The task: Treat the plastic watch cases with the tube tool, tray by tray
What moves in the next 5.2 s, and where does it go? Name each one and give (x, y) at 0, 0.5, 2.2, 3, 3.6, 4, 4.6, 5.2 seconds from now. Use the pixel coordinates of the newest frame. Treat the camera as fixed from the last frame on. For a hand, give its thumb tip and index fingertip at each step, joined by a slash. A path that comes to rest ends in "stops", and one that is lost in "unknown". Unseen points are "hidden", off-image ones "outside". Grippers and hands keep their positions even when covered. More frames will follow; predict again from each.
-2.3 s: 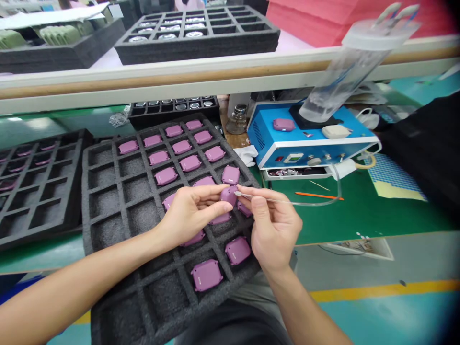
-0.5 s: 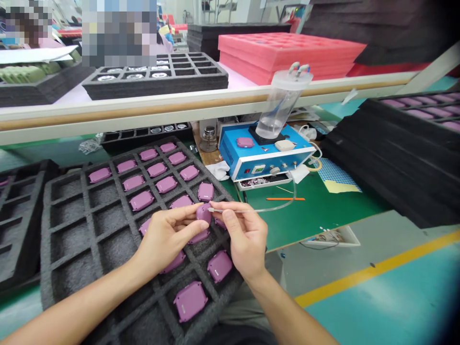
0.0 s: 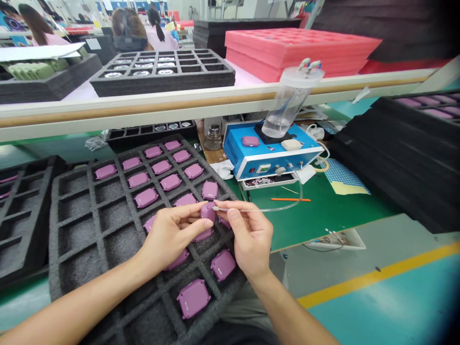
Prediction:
clear tube tool with metal tip: (224, 210) (223, 212) (223, 229) (228, 213) (227, 211) stops
purple plastic watch case: (208, 213) (208, 214) (150, 336) stops
left hand: (214, 223)/(214, 203) (215, 221)/(216, 204) outside (213, 221)/(214, 203) (217, 222)/(215, 201) stops
right hand: (230, 210)/(225, 207) (230, 210)/(225, 207) (220, 228)/(226, 225) (236, 214)/(230, 210) (234, 212)/(229, 207) stops

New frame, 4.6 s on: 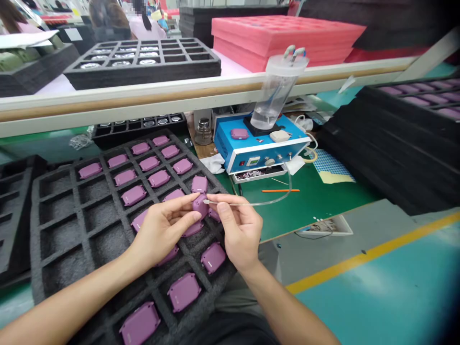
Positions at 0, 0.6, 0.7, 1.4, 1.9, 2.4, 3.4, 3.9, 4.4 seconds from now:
clear tube tool with metal tip: (214, 203) (213, 203) (213, 203) (213, 205) (213, 204) (213, 205) hidden hidden (212, 219)
purple plastic watch case: (201, 205) (199, 206) (198, 206) (197, 209) (197, 208) (197, 209) (94, 195) stops
left hand: (205, 214)/(203, 193) (205, 215)/(204, 194) (205, 214)/(204, 194) (204, 217)/(204, 196) (202, 217)/(204, 195) (204, 216)/(207, 196) (33, 205)/(44, 202) unknown

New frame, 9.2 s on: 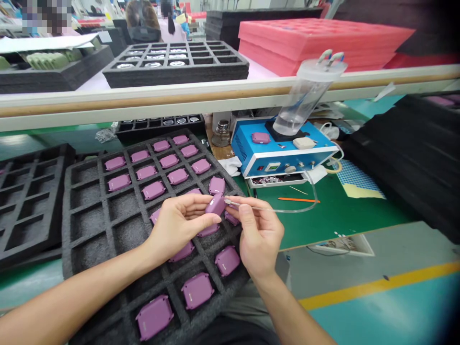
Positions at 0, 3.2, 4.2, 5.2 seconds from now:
clear tube tool with metal tip: (236, 204) (228, 221) (238, 205) (237, 205)
purple plastic watch case: (216, 206) (125, 206) stops
purple plastic watch case: hidden outside (222, 206) (222, 206)
left hand: (228, 222)/(220, 201) outside (232, 215)/(228, 202) (230, 216)/(230, 200)
right hand: (242, 205)/(238, 202) (233, 219)/(237, 218) (245, 207)/(241, 203) (244, 207)/(240, 202)

